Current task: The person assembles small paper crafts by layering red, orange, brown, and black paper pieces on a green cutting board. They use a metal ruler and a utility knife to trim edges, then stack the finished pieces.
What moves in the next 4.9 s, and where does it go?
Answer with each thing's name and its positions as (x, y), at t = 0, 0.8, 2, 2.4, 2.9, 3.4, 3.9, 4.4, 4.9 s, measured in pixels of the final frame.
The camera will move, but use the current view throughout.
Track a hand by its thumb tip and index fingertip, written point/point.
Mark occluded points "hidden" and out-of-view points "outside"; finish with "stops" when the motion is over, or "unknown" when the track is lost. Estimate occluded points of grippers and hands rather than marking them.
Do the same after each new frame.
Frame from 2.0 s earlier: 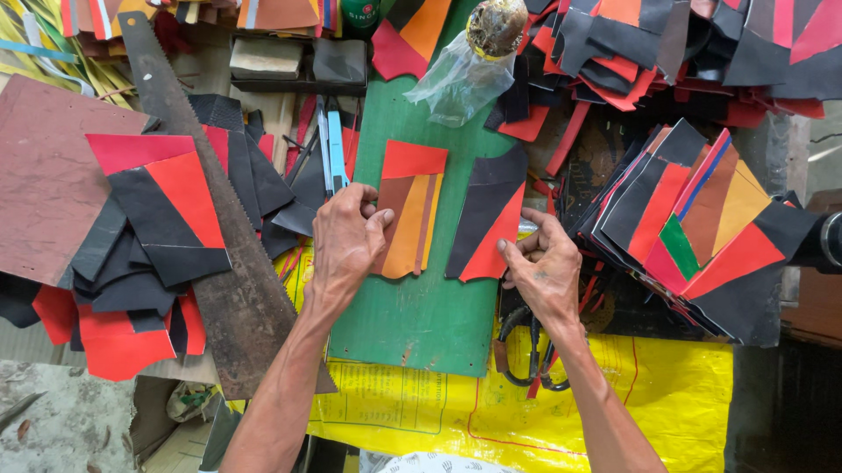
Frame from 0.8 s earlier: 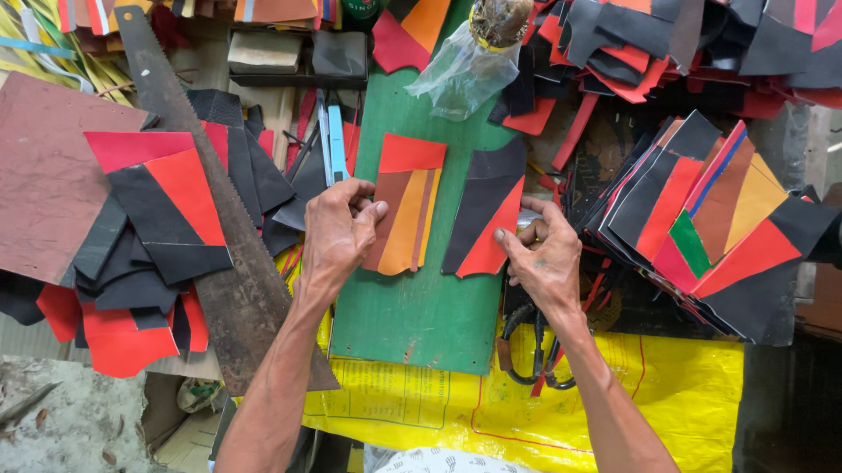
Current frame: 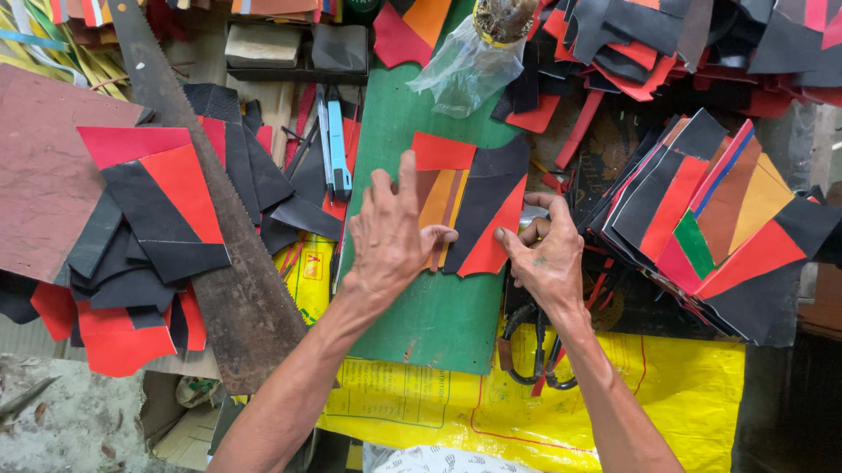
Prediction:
left hand: (452, 233)/(404, 152) (454, 233)/(429, 160) (427, 220)/(416, 159) (406, 213)/(413, 163) (404, 208)/(420, 172) (415, 216)/(422, 167) (413, 214)/(420, 168) (412, 227)/(410, 177) (413, 232)/(414, 176)
right hand: (499, 229)/(525, 199) (509, 255)/(519, 197) (470, 267)/(480, 186) (466, 269)/(479, 184) (477, 266)/(483, 186) (461, 256)/(482, 173) (460, 254)/(479, 170) (456, 256)/(473, 177) (451, 260)/(475, 174)

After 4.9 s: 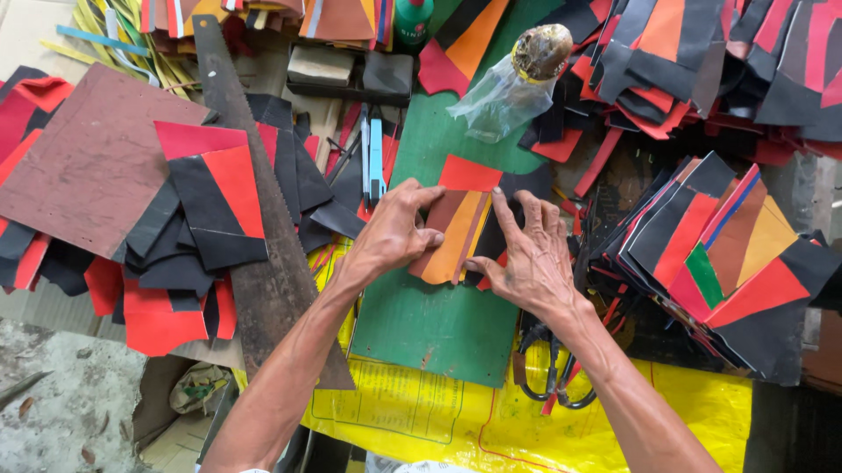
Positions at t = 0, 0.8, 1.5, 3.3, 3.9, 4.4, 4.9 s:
brown, orange and red striped piece: (457, 221) (463, 208) (462, 209) (470, 156) stops
reddish-brown rectangular board: (95, 160) (95, 160) (95, 160) hidden (455, 211) (459, 213) (460, 216)
right hand: (471, 266)/(499, 188) (478, 252)/(498, 188) (473, 271)/(496, 186) (553, 254)/(560, 229) (541, 267)/(557, 222) (531, 275)/(548, 226) (530, 287)/(544, 227)

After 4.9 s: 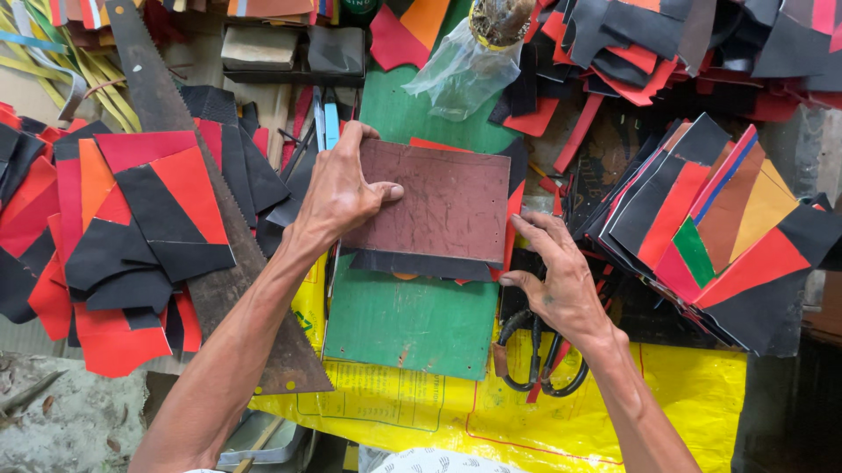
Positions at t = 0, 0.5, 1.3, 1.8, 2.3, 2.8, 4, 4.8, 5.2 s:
left hand: (400, 189)/(372, 134) (402, 192)/(374, 136) (393, 190)/(373, 144) (397, 192)/(373, 146) (399, 193)/(373, 145) (399, 183)/(382, 134) (406, 188)/(384, 135) (406, 180)/(384, 130) (402, 167)/(383, 123)
right hand: (502, 280)/(514, 215) (497, 286)/(512, 211) (494, 291)/(492, 213) (493, 280)/(493, 213) (497, 278)/(493, 214) (497, 271)/(496, 208) (501, 271)/(499, 212) (486, 267)/(495, 195) (484, 271)/(509, 183)

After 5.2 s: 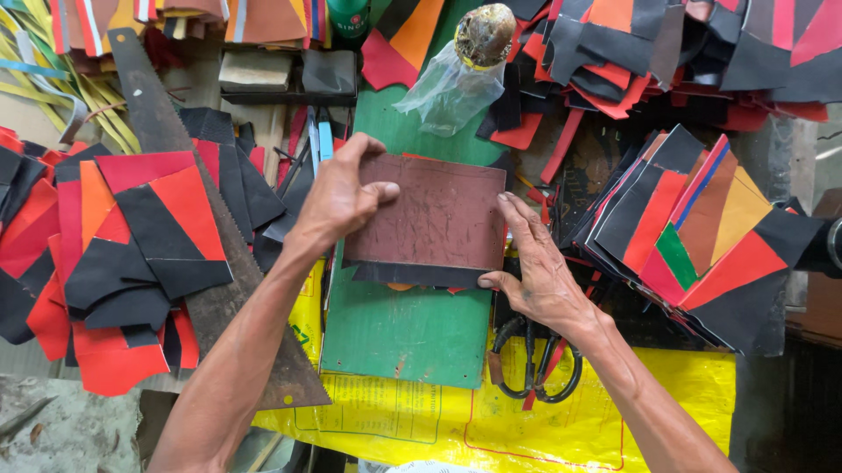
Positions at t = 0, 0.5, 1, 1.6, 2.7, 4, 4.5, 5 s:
reddish-brown rectangular board: (425, 217) (252, 150) (362, 185) (426, 217) (425, 214) (427, 218) (430, 213) (353, 161)
left hand: (395, 187)/(376, 145) (198, 152)/(139, 115) (311, 168)/(283, 125) (393, 191)/(379, 151) (392, 185)/(380, 145) (402, 200)/(379, 151) (403, 195)/(380, 148) (298, 141)/(268, 98)
right hand: (478, 286)/(499, 200) (476, 297)/(486, 212) (476, 288)/(497, 207) (496, 292)/(502, 197) (499, 288)/(494, 211) (481, 281)/(494, 213) (477, 282)/(494, 198) (469, 293)/(491, 201)

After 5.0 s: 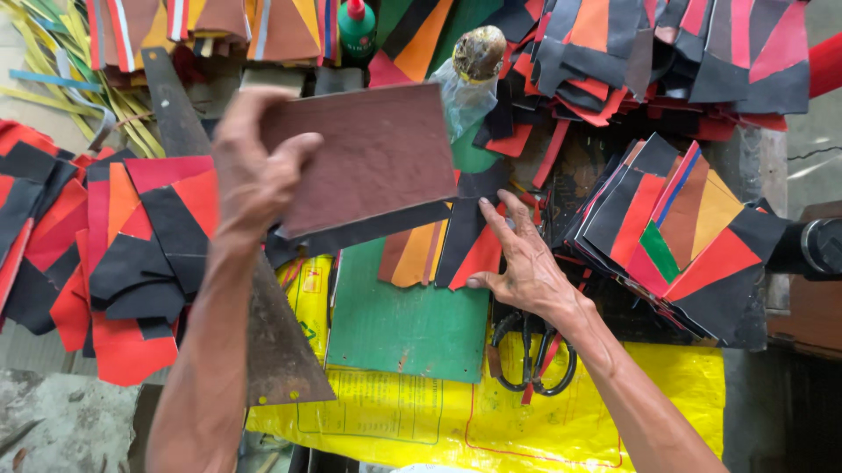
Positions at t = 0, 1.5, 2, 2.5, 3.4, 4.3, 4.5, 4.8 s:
reddish-brown rectangular board: (360, 163) (419, 222) (419, 220) (421, 219) (428, 224) (416, 210) (350, 160) (290, 266)
left hand: (312, 145)/(287, 107) (388, 193)/(378, 157) (387, 188)/(377, 154) (394, 187)/(381, 150) (392, 191)/(381, 155) (375, 182)/(361, 139) (301, 152)/(264, 107) (236, 254)/(199, 207)
right hand: (466, 289)/(484, 202) (488, 287)/(487, 192) (489, 287)/(486, 194) (489, 285)/(482, 202) (471, 281)/(477, 184) (440, 287)/(474, 181) (442, 290)/(480, 178) (443, 292)/(478, 174)

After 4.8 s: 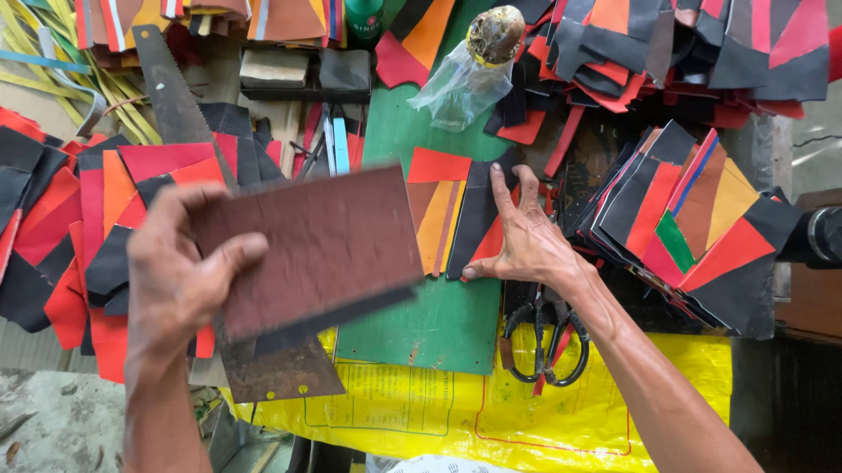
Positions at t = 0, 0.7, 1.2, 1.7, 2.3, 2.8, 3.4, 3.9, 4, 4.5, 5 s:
reddish-brown rectangular board: (309, 255) (118, 170) outside (27, 108) stops
rusty hand saw blade: (191, 138) (191, 138) (191, 138) (191, 138) (191, 138) (230, 245) (437, 324) (448, 343) stops
crimson, red and black patchwork panel: (171, 177) (171, 177) (171, 177) (169, 214) (41, 211) stops
left hand: (266, 241)/(228, 192) (90, 234)/(10, 221) outside (177, 184)/(114, 164) (294, 328)/(222, 300) (261, 328)/(207, 316) (378, 375)/(383, 354) (407, 400)/(423, 385) (406, 402)/(422, 388) (413, 395)/(425, 387) (413, 393)/(422, 384)
right hand: (466, 281)/(502, 162) (467, 285)/(498, 168) (459, 283)/(487, 171) (455, 281)/(485, 168) (464, 280)/(496, 164) (465, 276)/(498, 171) (476, 259)/(502, 181) (481, 260)/(502, 183) (481, 261)/(501, 183) (490, 259)/(507, 180) (502, 257)/(532, 162)

